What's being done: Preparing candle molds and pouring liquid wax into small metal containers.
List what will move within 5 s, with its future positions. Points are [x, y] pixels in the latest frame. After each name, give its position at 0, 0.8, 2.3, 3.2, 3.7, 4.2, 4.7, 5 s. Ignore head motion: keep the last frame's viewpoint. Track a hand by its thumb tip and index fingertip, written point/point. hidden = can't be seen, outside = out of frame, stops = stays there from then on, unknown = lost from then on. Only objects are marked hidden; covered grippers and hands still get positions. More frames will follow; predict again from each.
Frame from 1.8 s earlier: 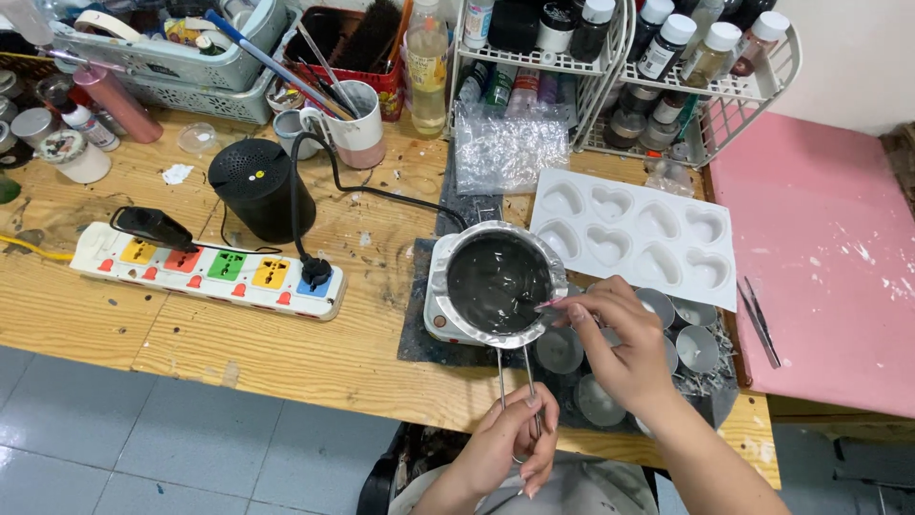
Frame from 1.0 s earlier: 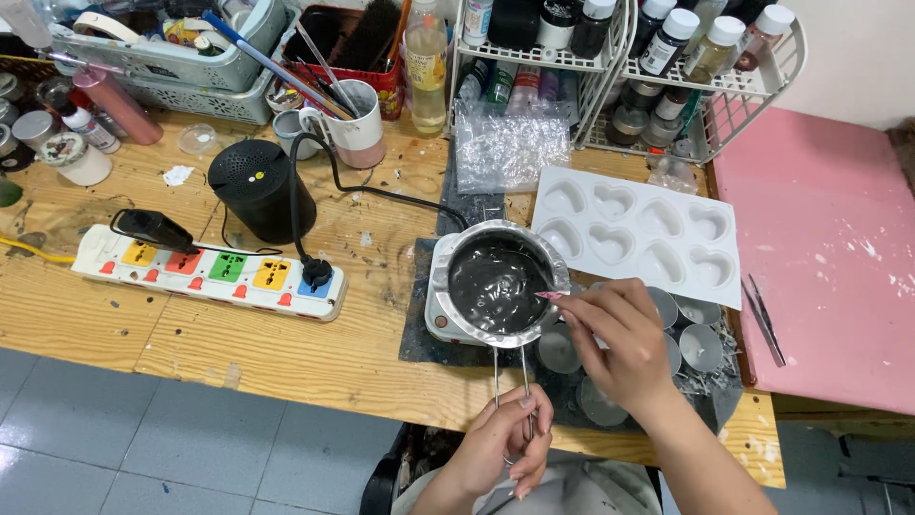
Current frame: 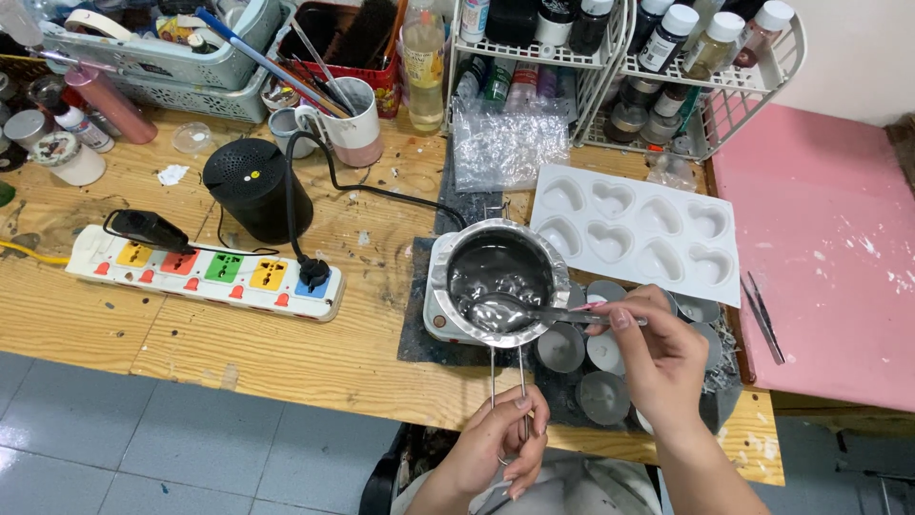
metal spoon: [546, 313] [547, 328] [543, 337] [553, 319] [737, 337] [798, 351] [549, 276] [540, 296]
left hand: [523, 395]/[533, 427] [521, 397]/[531, 424] [519, 392]/[529, 424] [518, 393]/[535, 423] [517, 396]/[534, 419] [516, 387]/[535, 411] [516, 393]/[540, 407] [521, 397]/[544, 413]
right hand: [615, 313]/[598, 308] [605, 364]/[605, 357] [605, 390]/[599, 382] [632, 322]/[616, 315] [839, 380]/[817, 368] [836, 416]/[827, 409] [583, 317]/[581, 295] [568, 292]/[552, 288]

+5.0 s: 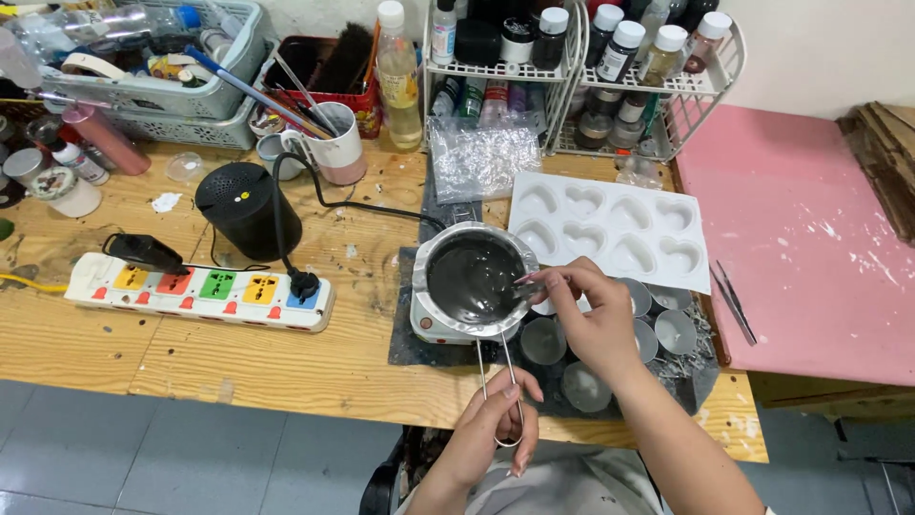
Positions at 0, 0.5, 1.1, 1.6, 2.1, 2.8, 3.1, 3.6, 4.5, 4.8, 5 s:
metal spoon: [520, 288] [522, 253] [513, 267] [510, 272] [511, 262] [468, 265] hidden hidden [480, 274] [474, 267] [463, 267]
left hand: [510, 383]/[532, 398] [509, 383]/[531, 399] [506, 382]/[516, 401] [480, 371]/[519, 398] [478, 371]/[514, 398] [475, 369]/[523, 391] [477, 370]/[523, 394] [494, 369]/[543, 385] [478, 372]/[523, 395] stops
right hand: [546, 282]/[532, 279] [589, 253]/[576, 248] [560, 303]/[528, 284] [554, 290]/[521, 271] [538, 281]/[532, 263] [471, 226]/[491, 232] [462, 239]/[481, 238] [484, 233]/[496, 235] [476, 259]/[489, 252] [470, 232]/[487, 232] [459, 242]/[464, 234]

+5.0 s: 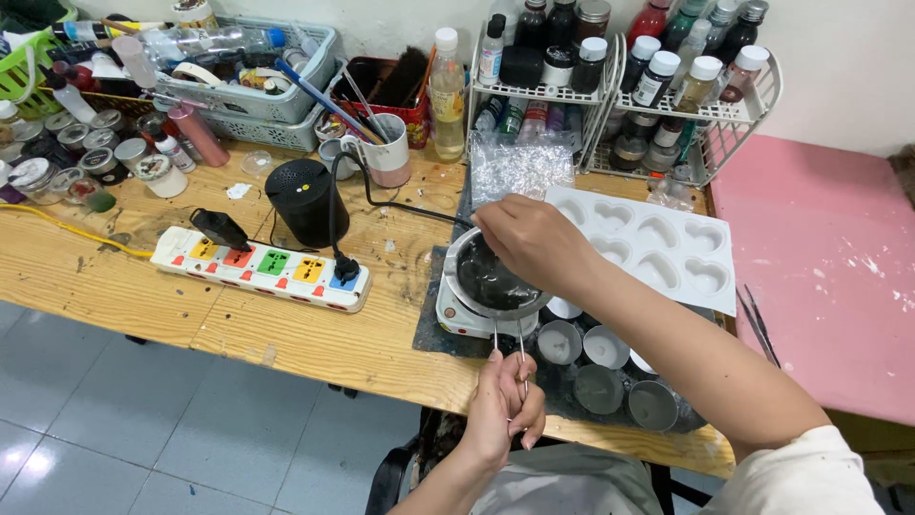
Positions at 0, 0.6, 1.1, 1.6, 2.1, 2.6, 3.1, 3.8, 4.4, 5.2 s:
metal spoon: [483, 250] [513, 258] [496, 250] [481, 266] [515, 265] [535, 260] [528, 277] [528, 260] [546, 259] [546, 259]
small metal cup: [559, 343] [559, 343] [559, 343] [559, 343] [559, 343] [559, 343] [559, 343] [559, 343] [559, 343] [597, 302]
left hand: [490, 349]/[525, 381] [439, 343]/[459, 359] [395, 289]/[417, 278] [389, 288]/[416, 278] [396, 312]/[416, 297] [434, 357]/[446, 335] [479, 378]/[469, 346] [519, 397]/[508, 356] [525, 386]/[526, 353] [512, 382]/[523, 358]
right hand: [482, 229]/[487, 221] [513, 248]/[520, 244] [499, 225]/[505, 221] [480, 261]/[483, 255] [522, 256]/[524, 256] [582, 234]/[564, 244] [555, 272]/[543, 272] [578, 252]/[566, 240] [589, 375]/[600, 339] [611, 344]/[610, 328]

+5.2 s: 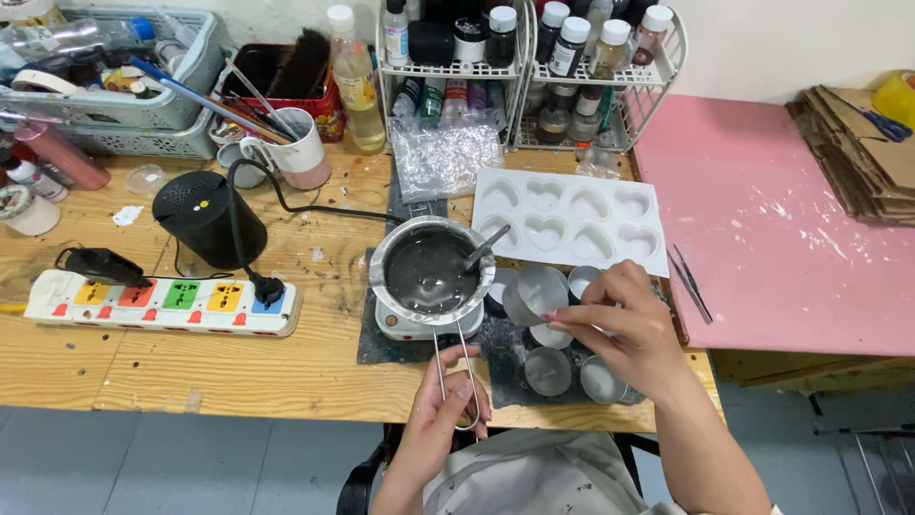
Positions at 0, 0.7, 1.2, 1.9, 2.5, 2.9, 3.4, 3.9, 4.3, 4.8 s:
metal spoon: [485, 248] [485, 248] [477, 247] [464, 238] [473, 239] [469, 226] [466, 239] [461, 231] [467, 214] [453, 232]
small metal cup: [535, 295] [436, 283] stops
right hand: [556, 328]/[553, 313] [488, 245]/[496, 207] [498, 223]/[489, 230] [523, 225]/[514, 222] [501, 214]/[488, 218] [533, 198]/[521, 199] [490, 229]/[480, 223] [522, 191]/[505, 199] [513, 213]/[508, 210] [500, 194]/[486, 201]

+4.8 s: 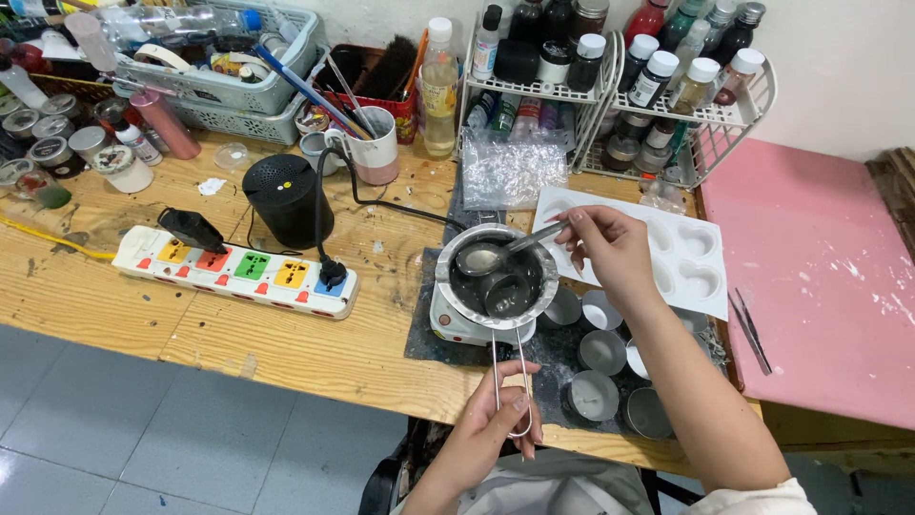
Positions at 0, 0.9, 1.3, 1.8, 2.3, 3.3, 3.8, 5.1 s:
metal spoon: [518, 245] [532, 264] [549, 254] stops
small metal cup: [602, 352] [602, 352] [602, 352] [602, 352] [602, 352] [590, 353] [592, 354] [557, 364]
small metal cup: [693, 354] [693, 354] [693, 354] [693, 354] [693, 354] [693, 354] [700, 364] [654, 363]
left hand: [522, 393]/[534, 370] [520, 397]/[534, 371] [510, 394]/[530, 376] [508, 387]/[525, 367] [586, 500]/[599, 431] [692, 390]/[692, 356] [698, 395]/[697, 370] [578, 396]/[565, 386]
right hand: [575, 214]/[559, 220] [561, 268]/[557, 258] [584, 254]/[579, 230] [803, 364]/[813, 354] [728, 322]/[721, 302] [718, 321]/[718, 303] [712, 320]/[716, 307] [710, 318]/[711, 308]

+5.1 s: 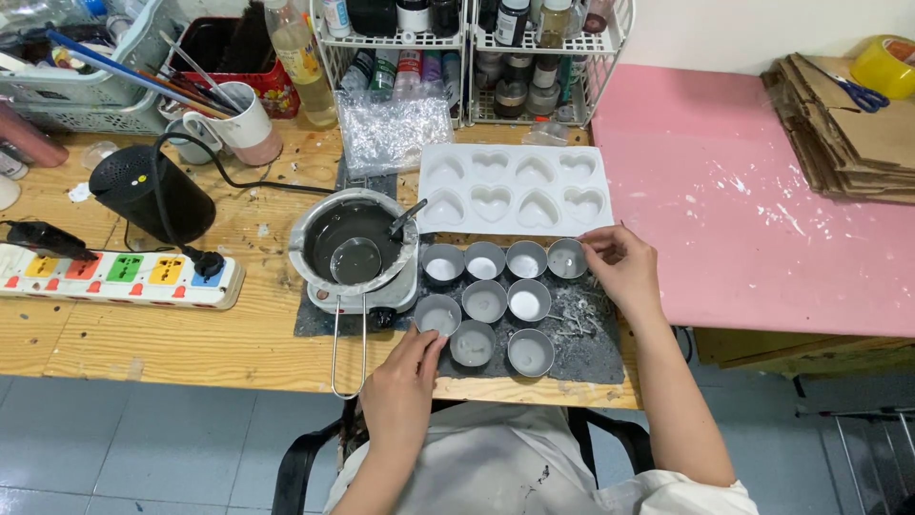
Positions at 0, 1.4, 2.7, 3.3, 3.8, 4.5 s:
small metal cup: [568, 259] [571, 264] [571, 264] [566, 279] [564, 280] [577, 266]
left hand: [440, 344]/[430, 336] [442, 344]/[439, 328] [480, 323]/[476, 315] [565, 302]/[557, 284] [564, 290]/[552, 284] [486, 347]/[506, 337]
right hand: [586, 248]/[587, 238] [603, 255]/[602, 242] [572, 289]/[590, 238] [562, 300]/[584, 256] [559, 306]/[576, 262] [565, 288]/[591, 230]

